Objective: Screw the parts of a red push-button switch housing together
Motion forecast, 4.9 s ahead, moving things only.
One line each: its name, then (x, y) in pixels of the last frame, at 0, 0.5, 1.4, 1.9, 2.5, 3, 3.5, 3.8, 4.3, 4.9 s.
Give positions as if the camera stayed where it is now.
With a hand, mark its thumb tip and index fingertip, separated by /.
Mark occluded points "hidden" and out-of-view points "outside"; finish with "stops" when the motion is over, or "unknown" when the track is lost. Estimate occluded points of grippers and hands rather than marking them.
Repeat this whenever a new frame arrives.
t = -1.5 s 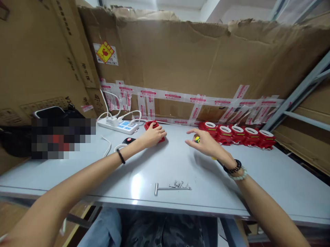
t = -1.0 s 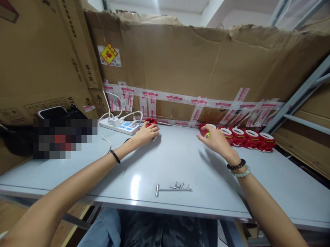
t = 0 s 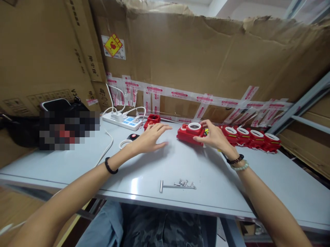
red switch housing with white ring: (191, 134) (164, 149) (168, 142) (169, 141) (169, 140) (168, 140) (168, 143) (166, 143) (163, 148) (161, 149)
green and yellow screwdriver: (212, 140) (209, 146) (215, 144) (211, 137) (211, 137) (222, 136) (220, 139) (207, 143) (233, 173) (244, 196)
metal T-handle rod with chain: hidden (195, 139) (195, 139) (195, 139) (195, 139) (195, 139) (195, 139) (194, 137) (204, 163) (216, 188)
left hand: (167, 143)/(172, 130) (165, 159)/(172, 138) (169, 152)/(172, 131) (172, 153)/(173, 130) (170, 152)/(172, 129) (170, 152)/(171, 129) (168, 153)/(172, 133) (166, 154)/(171, 134) (164, 157)/(170, 138) (211, 194)/(205, 185)
right hand: (195, 137)/(200, 126) (194, 129)/(196, 126) (225, 123)/(226, 129) (220, 120)/(223, 127) (221, 121)/(225, 128) (232, 119)/(237, 124) (218, 120)/(219, 121) (198, 137)/(200, 136) (217, 167)/(215, 167) (226, 183)/(222, 182)

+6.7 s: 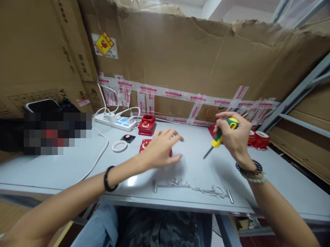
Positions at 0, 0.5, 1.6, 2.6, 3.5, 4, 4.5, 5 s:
red switch housing with white ring: (154, 149) (172, 156) (172, 154) stops
green and yellow screwdriver: (218, 139) (190, 138) (190, 139) (187, 140) (192, 141) stops
left hand: (182, 155)/(183, 143) (173, 167)/(177, 141) (174, 164)/(178, 141) (173, 164)/(178, 142) (176, 163)/(177, 142) stops
right hand: (219, 120)/(218, 117) (189, 122)/(191, 127) (183, 121)/(196, 129) (182, 131)/(186, 131) (188, 126)/(196, 127) (183, 127)/(198, 128) (184, 130)/(193, 128) (186, 128)/(196, 128)

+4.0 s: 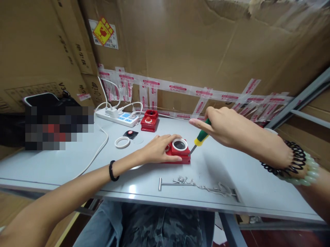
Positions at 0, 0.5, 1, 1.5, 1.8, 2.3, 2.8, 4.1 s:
right hand: (192, 124)/(207, 125) (193, 126)/(202, 125) (195, 125)/(205, 125) (196, 125)/(205, 126) (200, 131)/(198, 125) (200, 122)/(200, 122) (200, 129)/(197, 123) (192, 126)/(196, 121)

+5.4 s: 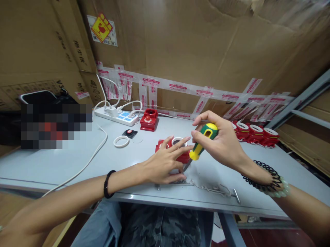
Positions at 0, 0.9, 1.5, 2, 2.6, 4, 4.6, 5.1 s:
green and yellow screwdriver: (197, 150) (210, 129) (205, 132) (204, 131) (201, 132) stops
left hand: (186, 178)/(181, 172) (172, 155)/(175, 138) (169, 150)/(181, 137) (168, 150)/(180, 137) (177, 158)/(178, 140) (180, 160)/(183, 139) stops
right hand: (194, 134)/(195, 127) (213, 111)/(214, 109) (206, 116)/(207, 112) (207, 114)/(205, 113) (196, 111)/(209, 122) (197, 124)/(205, 122) (199, 118)/(205, 121) (199, 123)/(195, 123)

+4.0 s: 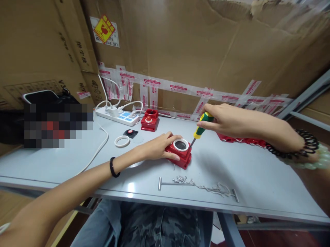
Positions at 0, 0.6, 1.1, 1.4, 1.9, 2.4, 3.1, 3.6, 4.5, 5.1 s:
green and yellow screwdriver: (200, 130) (201, 131) (200, 130) (200, 130) (201, 130) (200, 130) (200, 128) (201, 128) (199, 129) (204, 124)
right hand: (197, 124)/(204, 123) (199, 119)/(204, 121) (199, 123)/(195, 123) (198, 117)/(198, 115) (199, 121)/(198, 113) (198, 119)/(201, 121) (198, 120)/(199, 119) (201, 118)/(198, 114) (197, 120)/(199, 120) (204, 112)/(201, 103)

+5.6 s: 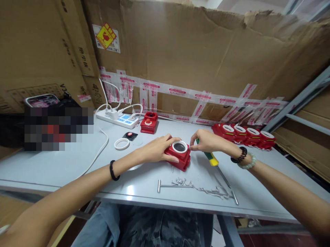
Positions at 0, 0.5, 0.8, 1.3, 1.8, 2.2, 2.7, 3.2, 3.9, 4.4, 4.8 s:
red switch housing with white ring: (177, 154) (177, 154) (176, 154) (176, 154) (175, 152) (175, 152) (175, 152) (178, 146) (177, 147) stops
green and yellow screwdriver: (211, 159) (207, 160) (208, 159) (210, 158) (209, 192) (216, 190) (219, 150) (205, 139) (194, 137) (189, 138) (196, 139)
left hand: (179, 161)/(182, 141) (179, 162)/(182, 142) (179, 161)/(182, 142) (178, 162)/(181, 141) (172, 155)/(173, 155) (169, 173)/(174, 177) (169, 160)/(179, 136) (177, 163)/(181, 133) (180, 162)/(184, 135) stops
right hand: (190, 148)/(191, 148) (192, 150)/(190, 149) (192, 148)/(189, 148) (193, 149)/(193, 148) (190, 174)/(190, 176) (197, 173)/(193, 174) (205, 128)/(205, 131) (200, 113)/(200, 116) (193, 114)/(191, 117) (182, 123)/(192, 129) (189, 131)/(199, 127)

